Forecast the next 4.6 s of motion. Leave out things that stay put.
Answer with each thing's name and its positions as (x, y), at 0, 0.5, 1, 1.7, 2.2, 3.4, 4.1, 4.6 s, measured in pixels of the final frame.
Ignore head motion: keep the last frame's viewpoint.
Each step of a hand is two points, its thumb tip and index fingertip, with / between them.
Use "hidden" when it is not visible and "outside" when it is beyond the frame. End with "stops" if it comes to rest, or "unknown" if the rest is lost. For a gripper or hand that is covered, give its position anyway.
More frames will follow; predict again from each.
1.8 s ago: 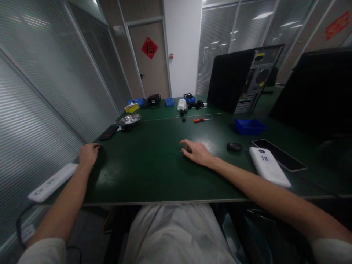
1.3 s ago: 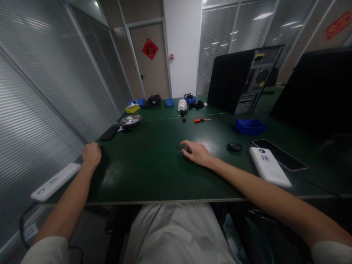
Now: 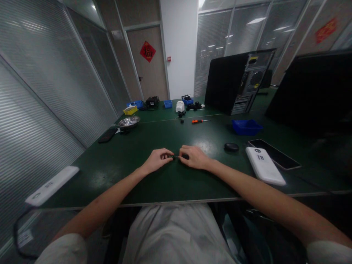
small black plastic part: (173, 157) (173, 157) (174, 158) (174, 157) (171, 156) (100, 150) stops
left hand: (173, 159)/(174, 155) (172, 159)/(174, 156) (173, 160)/(176, 159) (173, 157)/(175, 157) (171, 155)/(174, 156) (100, 152)/(101, 149) (99, 152)/(101, 150) (99, 151)/(98, 151)

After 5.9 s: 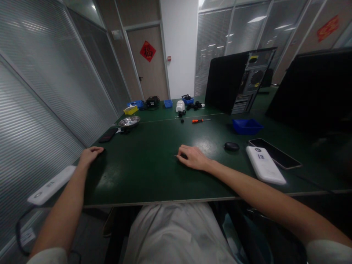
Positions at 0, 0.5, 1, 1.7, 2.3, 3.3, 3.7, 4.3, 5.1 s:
small black plastic part: hidden hidden hidden (175, 156) (173, 158) (174, 158) (171, 156) (170, 155) (102, 149)

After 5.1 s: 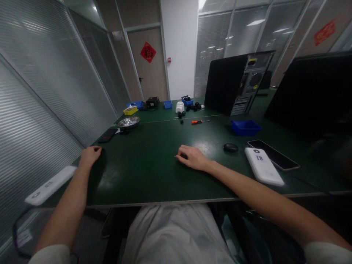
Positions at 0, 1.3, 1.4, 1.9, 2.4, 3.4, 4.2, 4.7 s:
small black plastic part: (101, 149) (101, 149) (101, 149) (164, 155) (174, 159) (174, 159) (175, 159) hidden
left hand: (102, 150)/(101, 149) (103, 150)/(101, 151) (102, 150)/(99, 151) (163, 156)/(163, 155) (172, 160)/(175, 157) (172, 160)/(174, 158) (174, 160)/(175, 158) (174, 158)/(175, 158)

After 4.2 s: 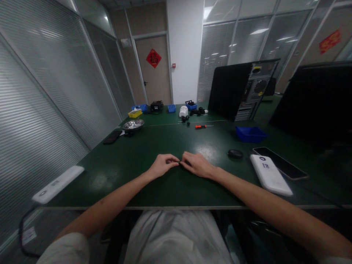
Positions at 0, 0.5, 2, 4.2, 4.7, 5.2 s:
small black plastic part: (179, 163) hidden hidden (103, 151) (107, 149) (111, 147)

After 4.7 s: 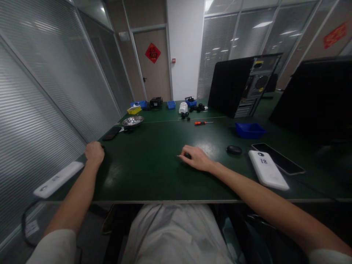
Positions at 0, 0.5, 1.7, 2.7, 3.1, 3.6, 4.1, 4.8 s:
small black plastic part: (106, 145) (110, 143) (176, 158) (176, 158) (177, 157) (173, 156) (175, 158) (117, 144)

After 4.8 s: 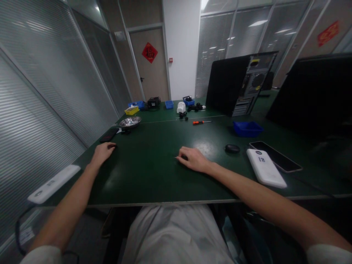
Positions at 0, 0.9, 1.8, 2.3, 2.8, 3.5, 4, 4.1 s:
small black plastic part: (114, 146) (100, 149) (101, 149) (101, 149) (127, 152) (174, 156) stops
left hand: (116, 148)/(117, 145) (100, 149)/(100, 147) (101, 149)/(102, 148) (101, 149)/(100, 150) (101, 150)/(100, 151) (175, 160)/(176, 155) (173, 158)/(176, 156) (173, 158)/(176, 155)

